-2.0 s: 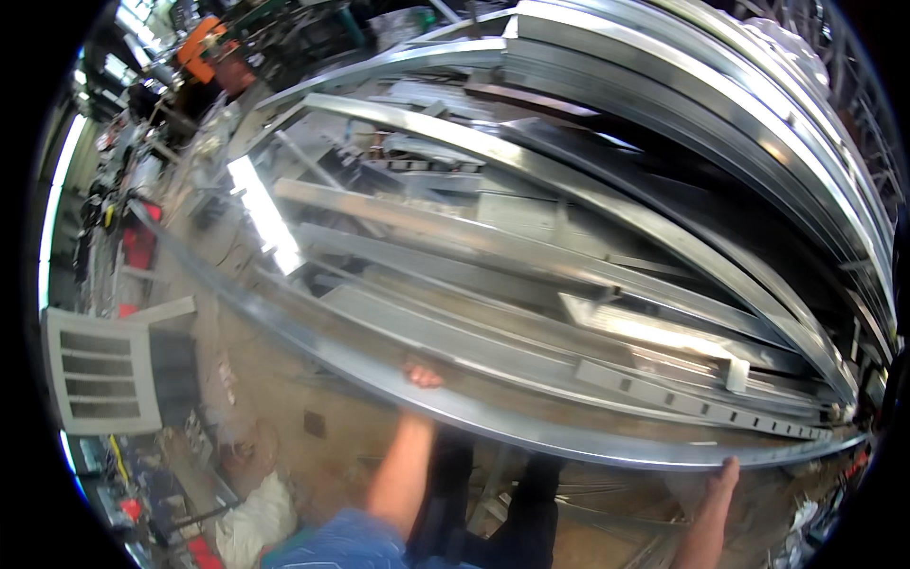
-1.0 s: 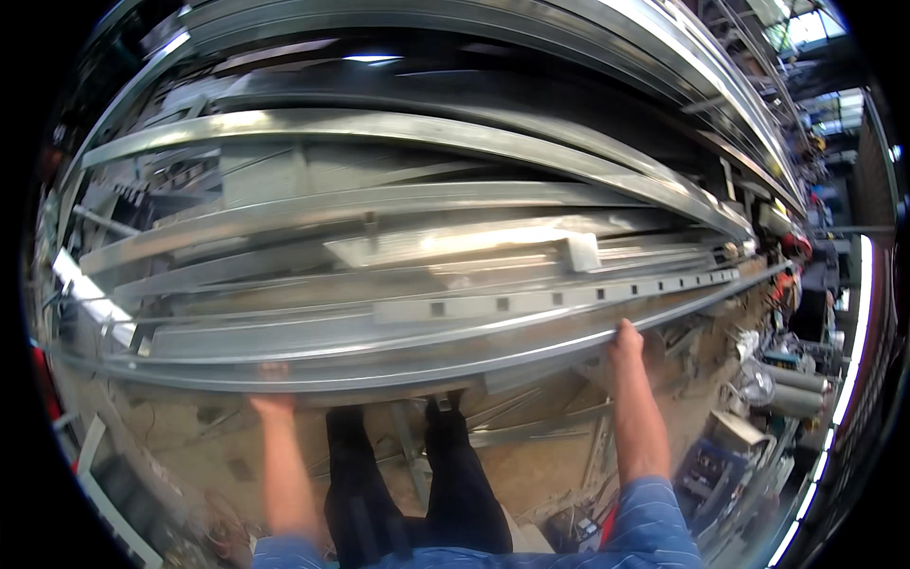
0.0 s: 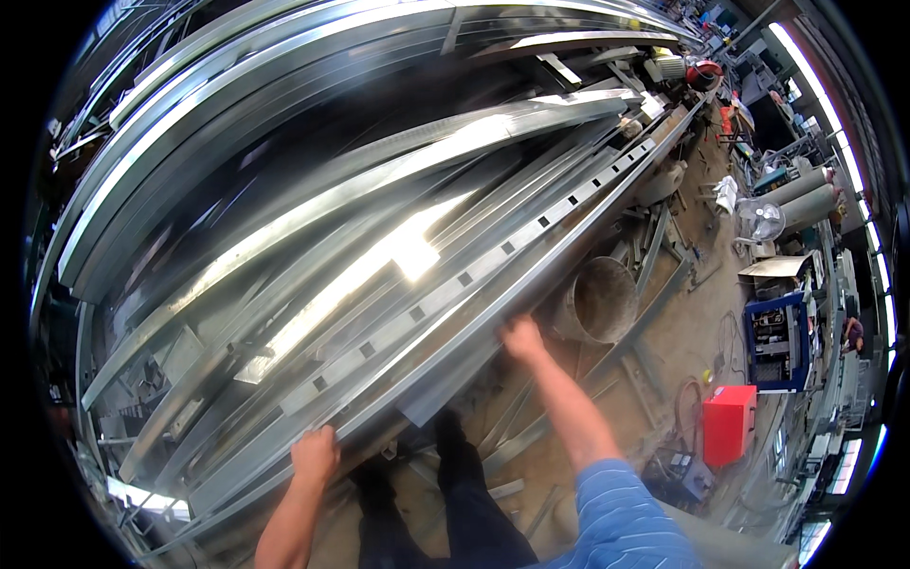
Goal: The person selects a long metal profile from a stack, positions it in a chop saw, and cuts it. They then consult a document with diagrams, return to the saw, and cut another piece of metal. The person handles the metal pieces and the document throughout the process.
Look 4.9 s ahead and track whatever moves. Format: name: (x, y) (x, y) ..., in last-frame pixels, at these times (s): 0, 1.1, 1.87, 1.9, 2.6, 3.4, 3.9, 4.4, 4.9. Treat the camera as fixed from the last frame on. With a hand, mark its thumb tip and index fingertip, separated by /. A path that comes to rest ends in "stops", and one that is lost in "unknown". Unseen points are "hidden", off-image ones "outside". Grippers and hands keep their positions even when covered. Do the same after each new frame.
long silver metal profile: (434, 364) (401, 383) (464, 338) (468, 335) (546, 229) (569, 201) (576, 180) (587, 192) (602, 160)
left hand: (337, 448)/(328, 440) (341, 443)/(331, 436) (337, 438)/(335, 436) (337, 438)/(336, 435) (438, 342)/(433, 327) (427, 327)/(424, 323) (431, 319)/(412, 312) (521, 269)/(521, 262) (562, 227)/(558, 221)
right hand: (494, 327)/(503, 319) (419, 397)/(424, 407) (436, 380)/(441, 393) (435, 379)/(441, 392) (519, 413)/(521, 414) (610, 455)/(602, 457) (695, 391)/(689, 400) (703, 317)/(699, 322) (755, 292)/(753, 298)

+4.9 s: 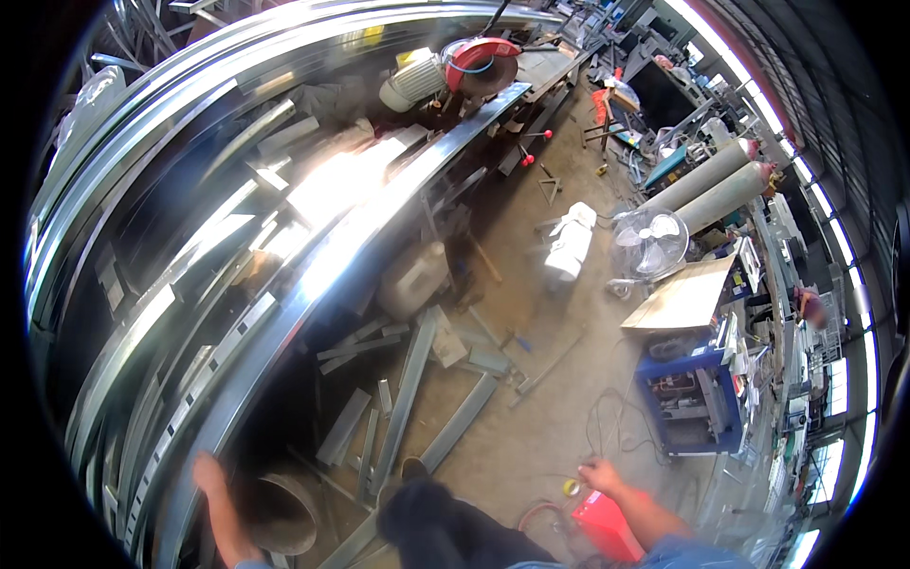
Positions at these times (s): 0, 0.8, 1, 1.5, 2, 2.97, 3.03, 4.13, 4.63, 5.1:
long silver metal profile: (291, 313) (383, 206) (383, 206) (383, 206) (405, 215) (406, 193) (404, 193) (385, 186) (384, 191) (367, 215)
left hand: (209, 461)/(202, 456) (409, 340)/(391, 333) (452, 272)/(434, 266) (477, 172)/(463, 154) (460, 152)/(452, 144) (449, 142)/(441, 139) (447, 142)/(439, 138) (457, 127)/(448, 123) (446, 130)/(444, 127) (429, 156)/(420, 148)
right hand: (578, 468)/(582, 468) (600, 342)/(597, 350) (599, 299)/(599, 306) (588, 148)/(588, 146) (532, 105)/(520, 99) (515, 91)/(508, 89) (514, 90)/(508, 88) (508, 89)/(504, 83) (504, 92)/(500, 87) (497, 99)/(494, 91)

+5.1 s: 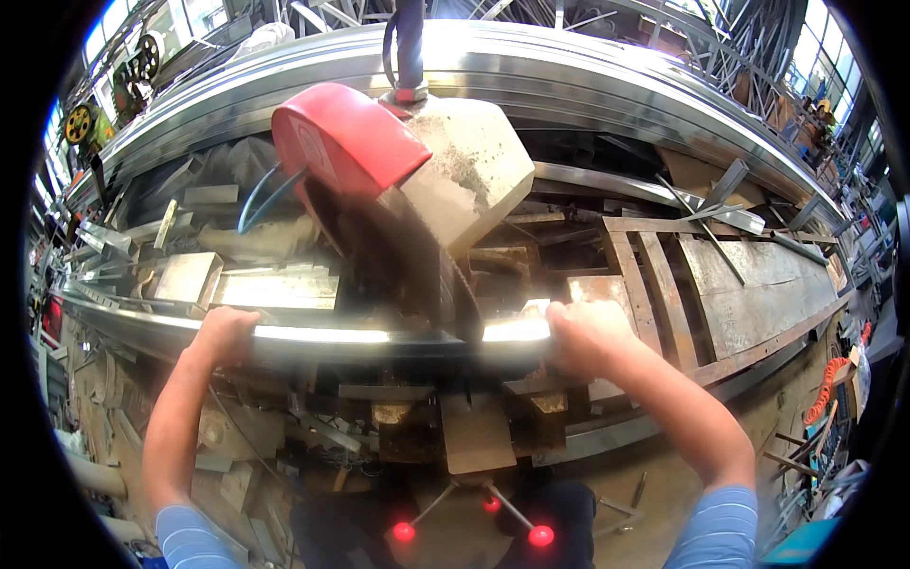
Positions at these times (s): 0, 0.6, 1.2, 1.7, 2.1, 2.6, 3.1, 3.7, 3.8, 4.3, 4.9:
long silver metal profile: (277, 343) (257, 339) (256, 335) (242, 336) (220, 339) (199, 335) (221, 338) (215, 325) (217, 328) stops
left hand: (261, 354)/(253, 332) (223, 351)/(217, 330) (358, 351)/(360, 303) (335, 362)/(331, 317) (308, 360)/(304, 317) (282, 357)/(277, 322) (326, 359)/(325, 311) (341, 355)/(325, 318) stops
right hand: (551, 355)/(567, 327) (511, 354)/(514, 312) (501, 355)/(524, 323) (472, 362)/(490, 328) (483, 357)/(493, 318) (465, 360)/(467, 329) (470, 356)/(473, 326) (483, 346)/(489, 321) (483, 346)/(489, 321) (480, 346)/(486, 321) (477, 345)/(491, 327)

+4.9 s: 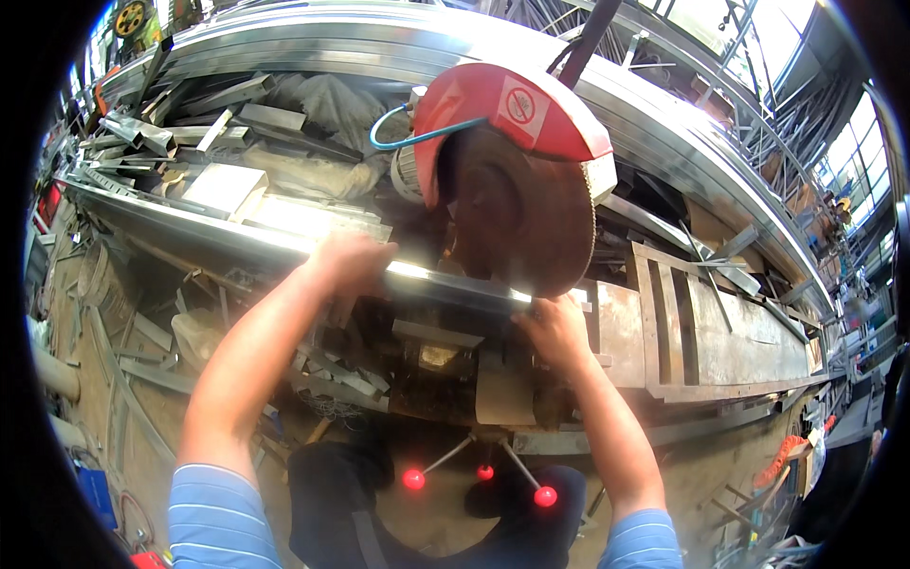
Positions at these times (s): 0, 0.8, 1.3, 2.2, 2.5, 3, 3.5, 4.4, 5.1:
long silver metal profile: (249, 245) (234, 223) (232, 206) (251, 217) (259, 221) (234, 237) (207, 239) (204, 251) (225, 245)
short rectangular metal tube offcut: hidden (209, 481) (209, 481) hidden hidden hidden (268, 341) (351, 291) (365, 290)
left hand: (384, 297)/(373, 262) (411, 245)/(407, 237) (322, 469)/(313, 458) (222, 489)/(206, 477) (227, 490)/(211, 478) (234, 494)/(215, 477) (221, 347)/(227, 325) (316, 283)/(325, 271) (337, 280)/(350, 283)
right hand: (515, 318)/(527, 306) (436, 280)/(436, 245) (470, 259)/(469, 237) (425, 283)/(430, 256) (415, 284)/(421, 255) (413, 276)/(415, 262) (389, 278)/(387, 262) (343, 255)/(387, 250) (338, 266)/(377, 258)

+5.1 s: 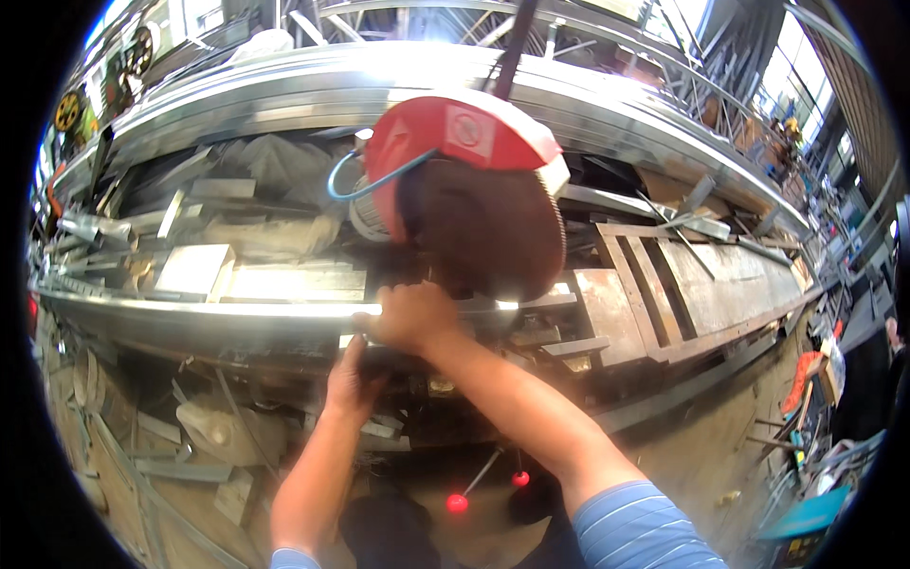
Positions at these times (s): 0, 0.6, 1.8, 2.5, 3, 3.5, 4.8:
long silver metal profile: (235, 321) (217, 328) (212, 321) (208, 319) (217, 319) stops
short rectangular metal tube offcut: (391, 346) (380, 341) (392, 338) (426, 335) stops
left hand: (355, 337)/(367, 337) (361, 334)/(372, 332) (361, 336)/(371, 274) (373, 352)/(375, 288) (370, 353)/(374, 291) stops
right hand: (356, 324)/(391, 309) (396, 357)/(383, 314) (399, 361)/(387, 311) (547, 482)/(561, 459) (564, 469)/(548, 475) (533, 482)/(530, 493) (544, 475)/(548, 462)

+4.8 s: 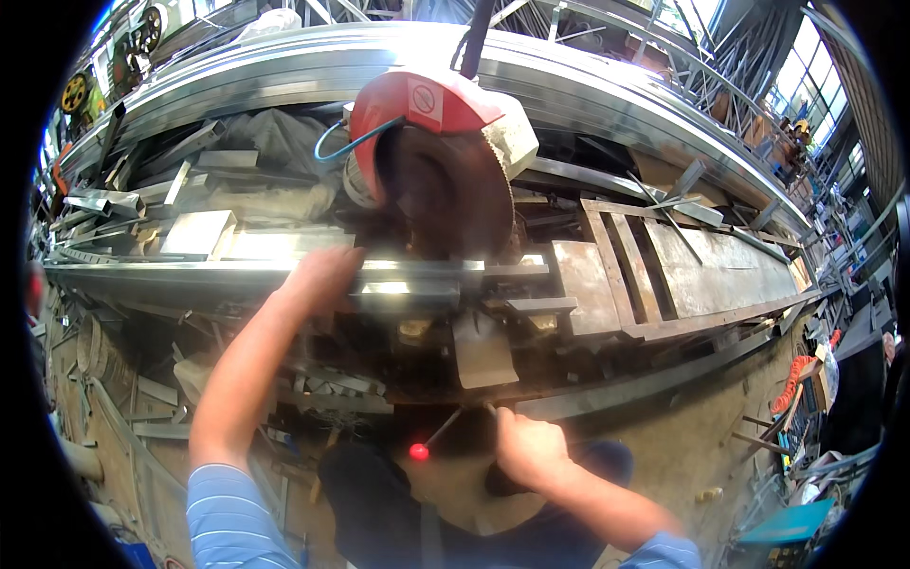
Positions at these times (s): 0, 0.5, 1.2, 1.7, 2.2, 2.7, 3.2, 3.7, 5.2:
three-spoke vise handle with red knobs: (473, 421) (481, 418) (483, 416) (481, 420) (489, 396) (459, 420) (459, 420) hidden hidden
left hand: (349, 307)/(358, 254) (445, 428)/(438, 403) (478, 423)/(484, 425) (500, 425)/(500, 430) (444, 461)/(423, 438) (393, 490)/(346, 456) outside outside unknown
right hand: (510, 437)/(515, 425) (515, 426)/(524, 429) (489, 426)/(503, 433) (483, 426)/(494, 431) (493, 420)/(504, 407) (540, 453)/(537, 439) (385, 501)/(392, 488) (217, 515)/(223, 499) unknown

